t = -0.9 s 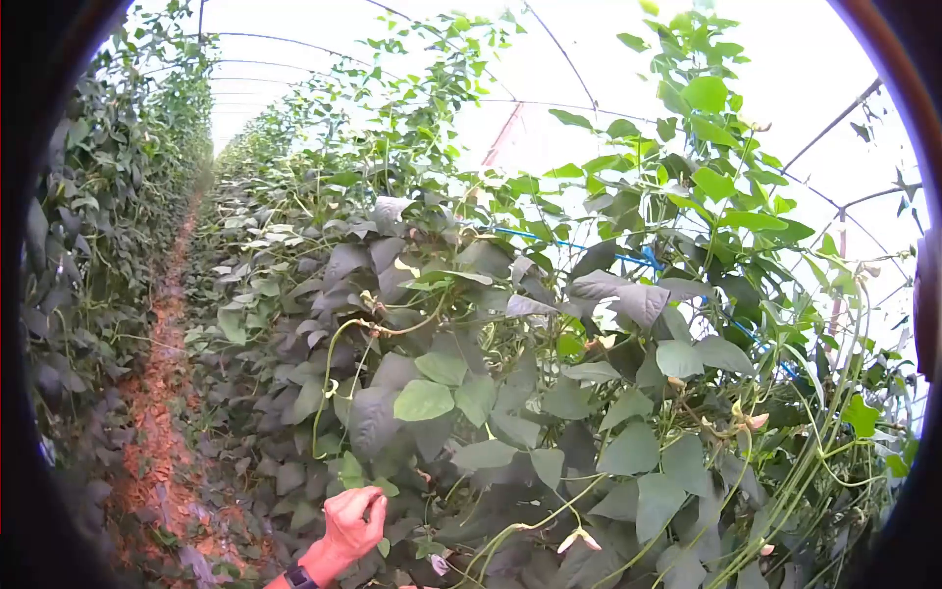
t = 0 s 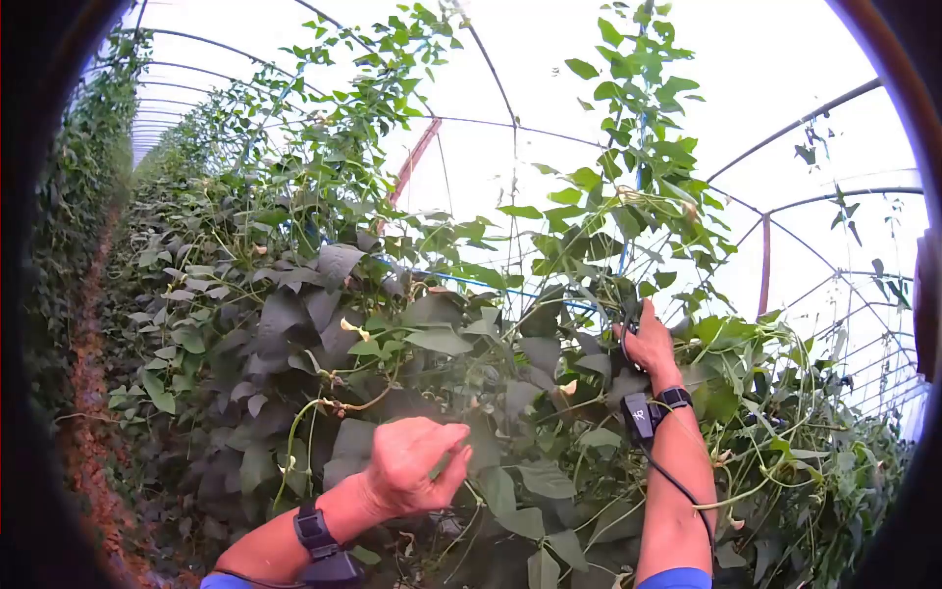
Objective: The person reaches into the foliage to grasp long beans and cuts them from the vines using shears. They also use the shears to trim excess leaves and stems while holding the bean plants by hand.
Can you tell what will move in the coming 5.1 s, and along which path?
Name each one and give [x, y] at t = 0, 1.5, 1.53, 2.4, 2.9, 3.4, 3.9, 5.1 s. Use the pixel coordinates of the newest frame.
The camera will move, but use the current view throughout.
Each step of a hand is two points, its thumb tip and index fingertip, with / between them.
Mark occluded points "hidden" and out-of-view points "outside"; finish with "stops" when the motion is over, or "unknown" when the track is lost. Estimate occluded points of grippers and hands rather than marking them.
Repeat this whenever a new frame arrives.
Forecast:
black shears: [629, 333] [612, 372] [620, 371] [643, 237] [653, 263] [645, 273] [656, 267] [642, 264]
leafy climbing bean vine: [636, 169] [628, 171] [626, 171] [634, 159] [632, 169] [636, 180] [649, 155] [648, 140]
left hand: [463, 449]/[465, 434] [608, 244]/[607, 253] [608, 244]/[607, 253] [624, 261]/[620, 274] [620, 308]/[613, 311] [618, 283]/[615, 266] [654, 235]/[631, 214] [646, 213]/[637, 209]
right hand: [622, 322]/[642, 309] [605, 375]/[618, 353] [613, 371]/[626, 351] [637, 232]/[640, 221] [642, 244]/[645, 245] [654, 255]/[643, 253] [644, 251]/[641, 249] [627, 256]/[634, 260]

